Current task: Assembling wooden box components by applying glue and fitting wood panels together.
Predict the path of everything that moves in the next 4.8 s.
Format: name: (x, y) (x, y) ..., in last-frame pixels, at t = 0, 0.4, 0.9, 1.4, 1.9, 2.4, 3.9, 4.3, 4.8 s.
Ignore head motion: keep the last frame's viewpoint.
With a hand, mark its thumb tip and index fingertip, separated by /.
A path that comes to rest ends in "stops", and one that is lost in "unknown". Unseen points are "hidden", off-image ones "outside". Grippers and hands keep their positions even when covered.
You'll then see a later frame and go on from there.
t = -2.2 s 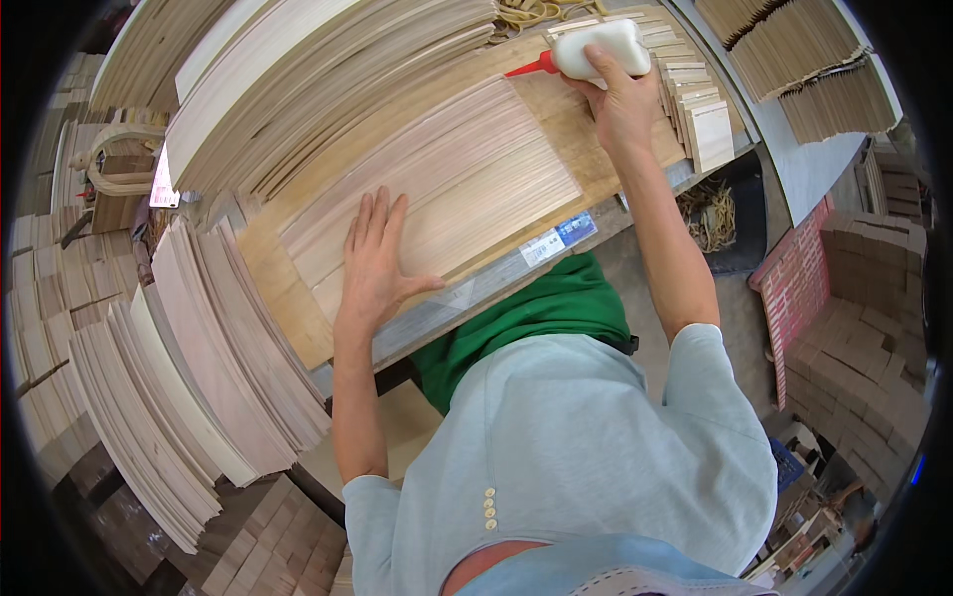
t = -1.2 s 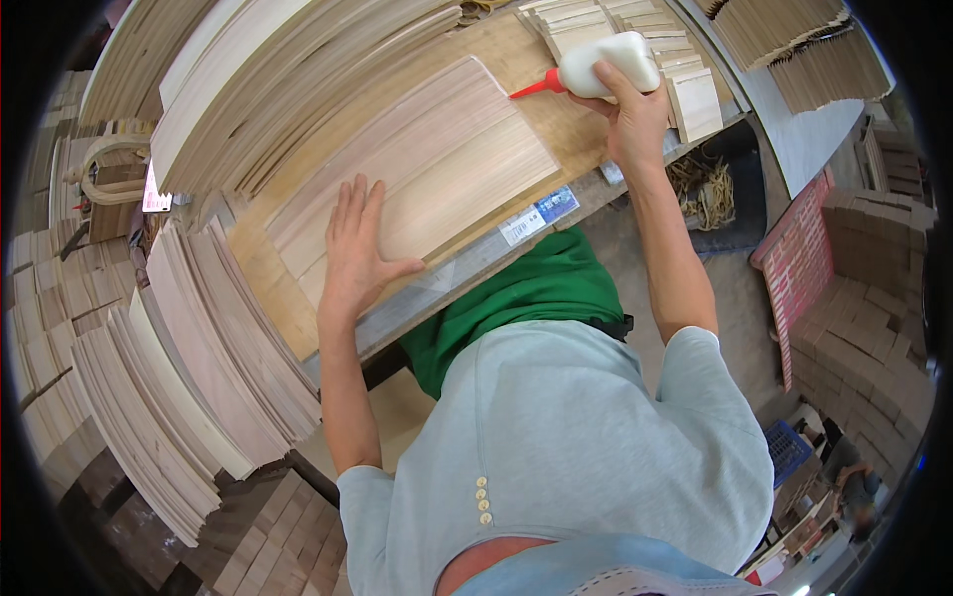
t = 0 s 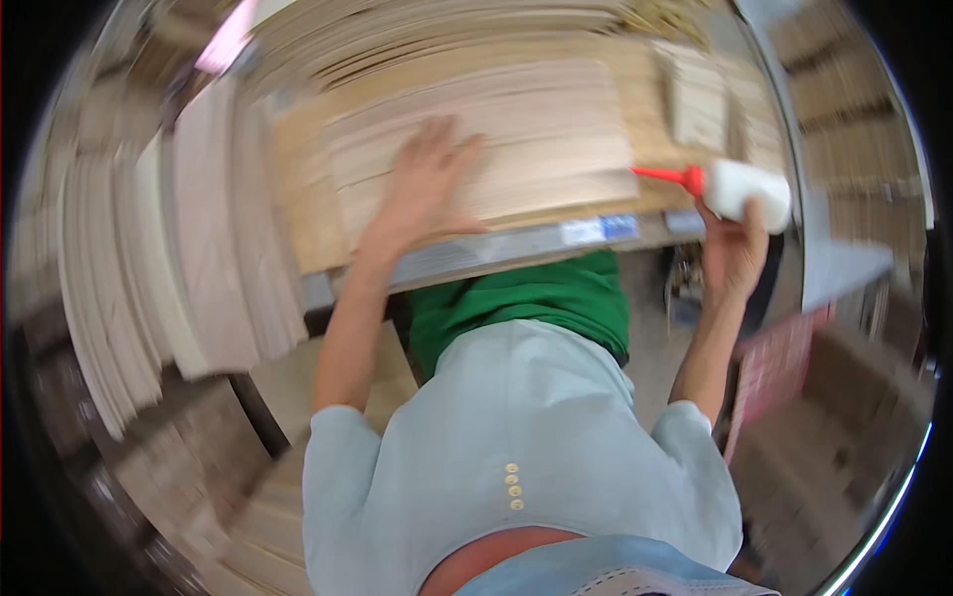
white glue bottle with red nozzle: (739, 192) (377, 102) (301, 189) (305, 135) (307, 97) (312, 74) (651, 29) (640, 46) (640, 46)
left hand: (478, 225)/(477, 134) (497, 219)/(481, 135) (502, 209)/(485, 140) stops
right hand: (749, 201)/(743, 171) (388, 109)/(379, 64) (311, 215)/(287, 168) (311, 156)/(291, 111) (308, 116)/(300, 71) (312, 97)/(310, 45) (629, 52)/(625, 34) (630, 146)/(632, 136) (649, 174)/(643, 175)

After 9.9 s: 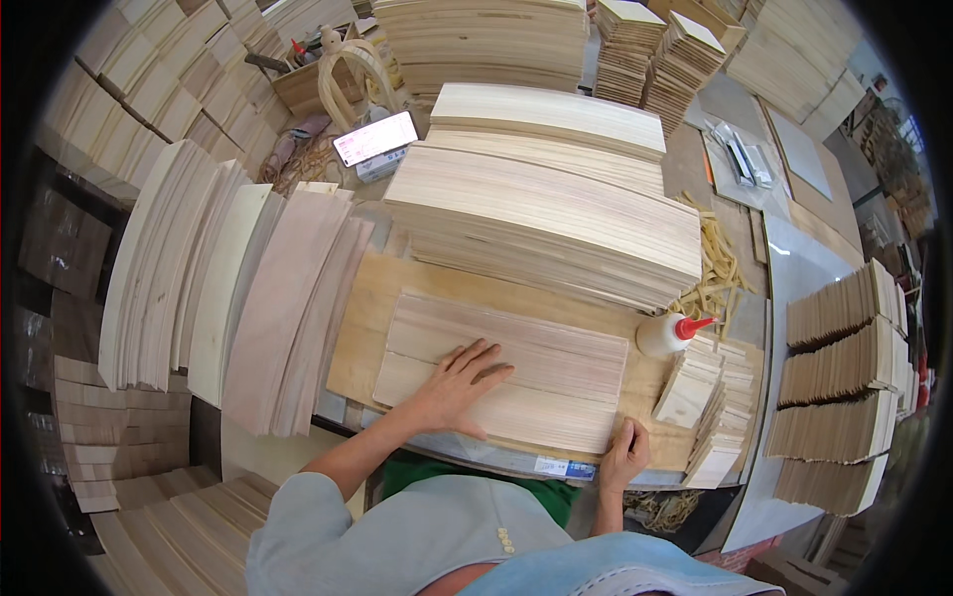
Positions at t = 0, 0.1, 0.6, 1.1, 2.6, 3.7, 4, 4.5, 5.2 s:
thin pink plywood sheet: (271, 305) (271, 305) (271, 305) (271, 305) (271, 305) (271, 305) (271, 305) (285, 285) (274, 279)
left hand: (482, 435)/(508, 368) (483, 435)/(508, 368) (483, 435)/(509, 366) (483, 436)/(510, 366) (471, 433)/(503, 364) (466, 410)/(467, 395) (342, 358)/(335, 346) (289, 322)/(259, 284) (282, 313)/(255, 279)
right hand: (629, 423)/(626, 420) (630, 423)/(626, 421) (631, 421)/(627, 419) (630, 421)/(626, 420) (624, 416)/(623, 414) (676, 421)/(681, 408) (645, 413)/(643, 403) stops

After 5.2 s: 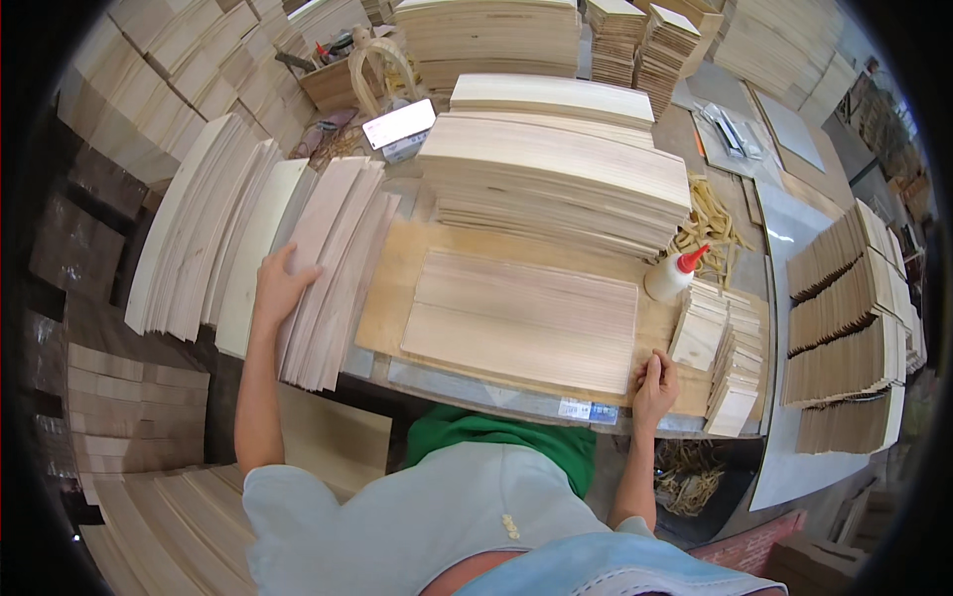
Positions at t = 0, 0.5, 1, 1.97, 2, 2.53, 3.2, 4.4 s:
thin pink plywood sheet: (310, 241) (340, 227) (535, 375) (522, 310) (522, 311) (545, 319) stops
small square wooden end piece: (697, 337) (697, 337) (697, 337) (697, 337) (697, 337) (697, 337) (700, 340) (644, 367)
left hand: (315, 274)/(290, 246) (325, 297)/(307, 247) (447, 403)/(477, 367) (417, 291)/(419, 280) (417, 289)/(419, 278) (465, 305)/(472, 286) (489, 312)/(495, 302) (486, 311)/(492, 301)
right hand: (654, 356)/(651, 350) (667, 365)/(660, 368) (630, 380)/(621, 360) (644, 336)/(646, 324) (644, 336)/(646, 324) (632, 335)/(634, 319) (682, 352)/(727, 351) (642, 381)/(658, 362)

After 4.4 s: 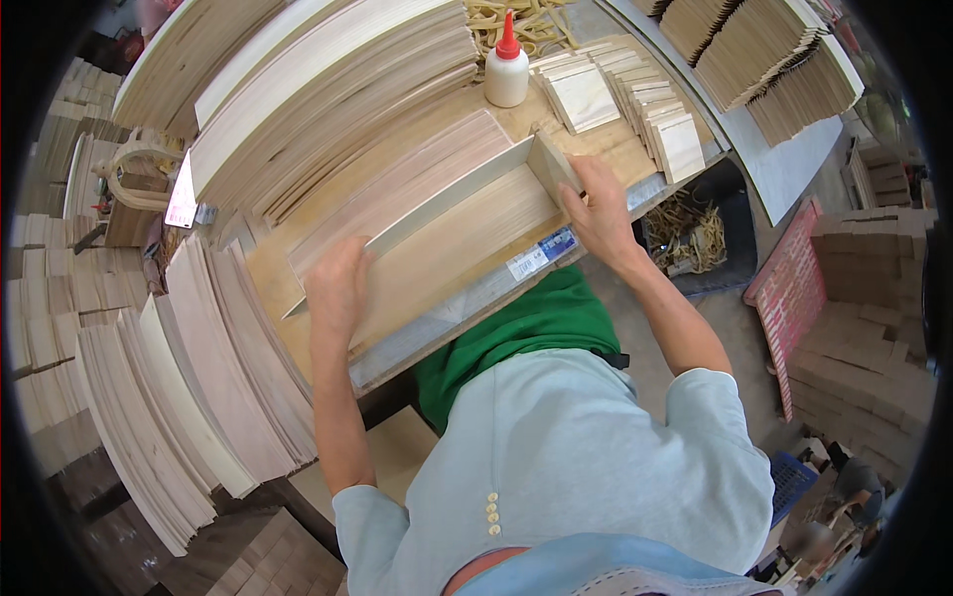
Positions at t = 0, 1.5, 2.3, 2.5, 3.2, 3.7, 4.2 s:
thin pink plywood sheet: (420, 218) (412, 229) (389, 234) stops
small square wooden end piece: (585, 98) (582, 100) (531, 124) (422, 188) (292, 351) (298, 338) (298, 330)
left hand: (367, 256)/(364, 243) (370, 290)/(322, 245) (524, 226)/(455, 147) (463, 219)/(414, 168) (300, 363)/(276, 351) (305, 345)/(280, 330) (320, 333)/(277, 323)
right hand: (564, 186)/(563, 156) (603, 134)/(566, 74) (552, 173)/(540, 55) (462, 231)/(420, 119) (575, 134)/(566, 97) (564, 140)/(555, 115) (575, 138)/(565, 117)

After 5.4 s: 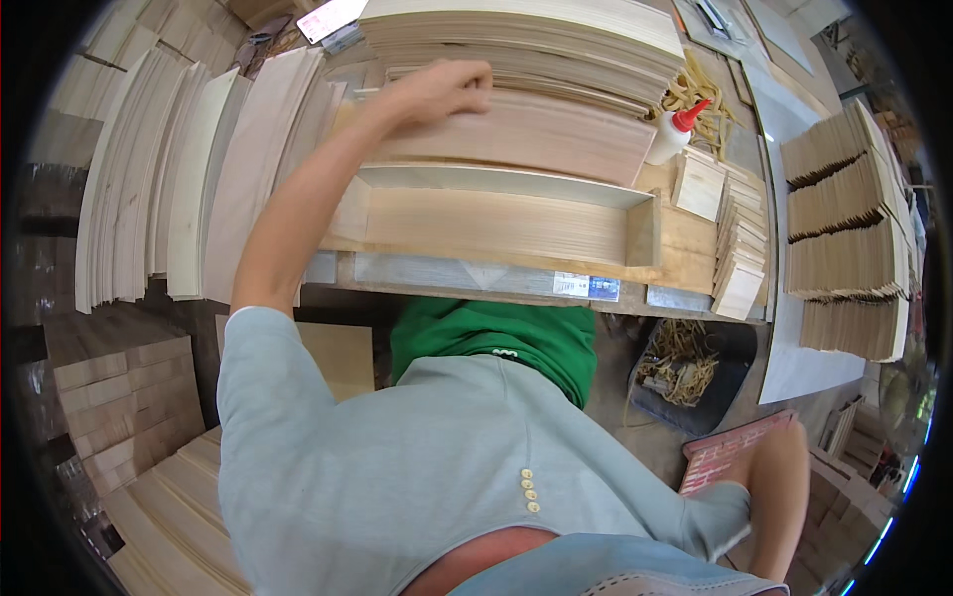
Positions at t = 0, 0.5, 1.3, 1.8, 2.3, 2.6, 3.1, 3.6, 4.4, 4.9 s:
long pinkish wooden panel: (506, 134) (449, 129) (510, 189) (529, 201) (495, 200) (499, 204) (515, 221) (507, 247) (502, 254) (518, 169)
long pale wooden panel: (497, 222) (497, 222) (497, 222) hidden hidden hidden hidden (493, 192) (506, 213) (516, 228)
thin pink plywood sheet: (503, 180) (503, 180) hidden hidden hidden hidden hidden hidden hidden (526, 187)
small square wooden end piece: (643, 231) (643, 231) (643, 231) hidden hidden hidden hidden hidden hidden (675, 219)
small square wooden end piece: (348, 210) (348, 210) hidden hidden hidden hidden hidden hidden hidden (332, 174)
left hand: (489, 105)/(477, 93) (378, 119)/(396, 86) (410, 250)/(445, 157) (435, 254)/(474, 168) (351, 245)/(369, 140) (343, 252)/(361, 157) (350, 243)/(336, 171) (355, 226)/(365, 219) (320, 235)/(341, 234) (325, 218)/(328, 172)
right hand: (720, 377)/(713, 345) (517, 308)/(505, 156) (656, 278)/(689, 173) (648, 278)/(659, 180) (658, 282)/(661, 185) (656, 288)/(663, 187) (675, 248)/(681, 197) (678, 241)/(661, 241) (655, 250)/(635, 246) (675, 236)/(666, 190)

